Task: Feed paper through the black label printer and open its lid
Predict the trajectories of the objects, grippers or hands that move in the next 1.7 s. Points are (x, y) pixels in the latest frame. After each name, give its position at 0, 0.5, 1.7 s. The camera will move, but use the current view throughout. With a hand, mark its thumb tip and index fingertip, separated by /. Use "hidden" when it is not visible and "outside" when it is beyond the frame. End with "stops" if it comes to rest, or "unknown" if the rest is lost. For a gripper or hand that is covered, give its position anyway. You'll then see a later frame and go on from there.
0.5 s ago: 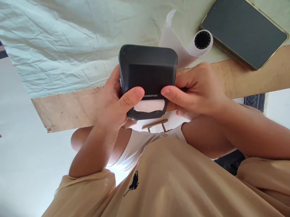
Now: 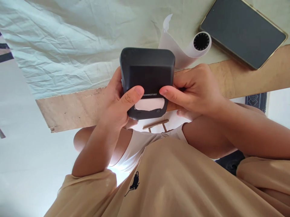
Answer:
left hand: (145, 83)/(142, 71) (146, 80)/(145, 57) (144, 94)/(139, 71)
right hand: (156, 89)/(184, 100) (156, 89)/(185, 98) (163, 93)/(181, 100)

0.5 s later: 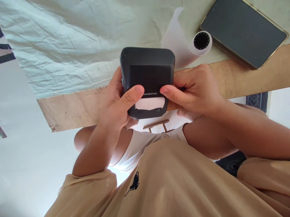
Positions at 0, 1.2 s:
left hand: (146, 78)/(145, 56) (144, 92)/(139, 71)
right hand: (156, 87)/(185, 97) (163, 91)/(181, 100)

